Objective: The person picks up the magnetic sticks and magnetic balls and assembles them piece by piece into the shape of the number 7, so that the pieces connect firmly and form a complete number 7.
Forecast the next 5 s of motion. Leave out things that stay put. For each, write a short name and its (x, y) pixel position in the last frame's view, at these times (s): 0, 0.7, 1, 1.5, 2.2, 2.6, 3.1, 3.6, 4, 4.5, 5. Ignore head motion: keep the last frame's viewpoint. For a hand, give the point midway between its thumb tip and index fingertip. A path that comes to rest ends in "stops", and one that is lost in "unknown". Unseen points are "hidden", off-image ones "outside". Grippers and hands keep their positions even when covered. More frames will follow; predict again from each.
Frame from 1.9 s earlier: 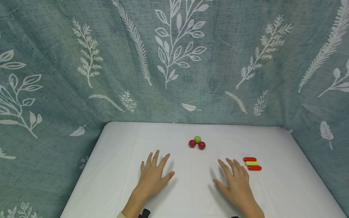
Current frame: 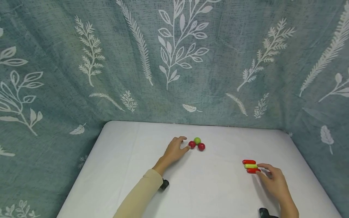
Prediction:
red magnetic ball: (192, 145) (192, 145) (192, 144) (191, 144) (187, 144) (178, 149) (169, 155) (162, 158) (161, 159) stops
red magnetic stick: (254, 171) (253, 171) (254, 171) (254, 172) (253, 172) (244, 169) (223, 167) (206, 166) (196, 165) (188, 164) (180, 163)
left hand: (192, 141) (196, 142) (196, 143) (196, 143) (192, 143) (184, 147) (175, 153) (168, 156) (167, 157) stops
right hand: (259, 167) (257, 168) (257, 169) (257, 169) (256, 171) (247, 168) (227, 165) (210, 164) (202, 163) (193, 163) (186, 162)

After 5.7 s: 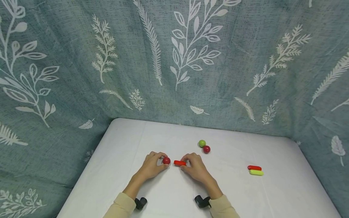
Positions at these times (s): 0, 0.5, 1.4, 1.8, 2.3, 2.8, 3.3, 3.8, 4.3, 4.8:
right hand: (185, 162) (182, 162) (182, 162) (185, 161) (199, 158) (210, 154) (212, 147) (211, 148) stops

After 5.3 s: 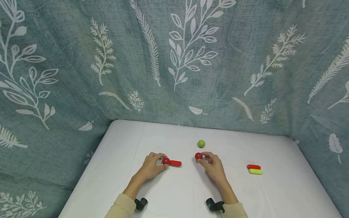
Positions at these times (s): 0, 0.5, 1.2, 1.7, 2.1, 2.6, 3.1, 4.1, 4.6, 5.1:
red magnetic ball: (198, 156) (190, 162) (186, 165) stops
right hand: (203, 155) (195, 160) (190, 163) (190, 163) (191, 164) (201, 163) (216, 164) (254, 168) (260, 169) (259, 169)

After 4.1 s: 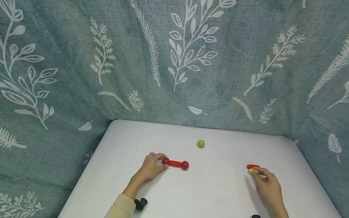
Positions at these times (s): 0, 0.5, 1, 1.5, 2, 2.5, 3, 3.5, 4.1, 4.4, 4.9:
yellow magnetic stick: (254, 171) (255, 171) (255, 172) (255, 173) (252, 173) (236, 173) (219, 174) (196, 178) (175, 185) (168, 188) (163, 189)
right hand: (253, 168) (260, 168) (259, 169) (259, 170) (254, 172) (238, 171) (222, 173) (200, 177) (180, 183) (173, 186) (169, 187)

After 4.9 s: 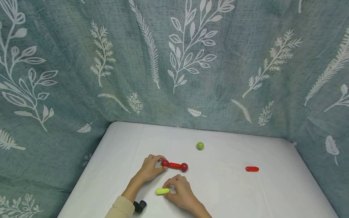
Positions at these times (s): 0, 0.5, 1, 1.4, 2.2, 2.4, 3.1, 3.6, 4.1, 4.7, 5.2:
right hand: (168, 189) (168, 189) (168, 190) (175, 185) (207, 176) (218, 173) (242, 170) (253, 165) (252, 166) (252, 167) (249, 166)

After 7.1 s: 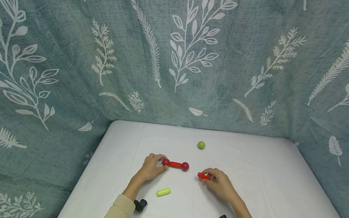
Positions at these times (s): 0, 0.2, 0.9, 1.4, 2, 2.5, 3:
red magnetic stick: (203, 177) (199, 176) (187, 179) (182, 179) (181, 177) stops
right hand: (205, 175) (201, 174) (189, 175) (185, 176) (185, 173) stops

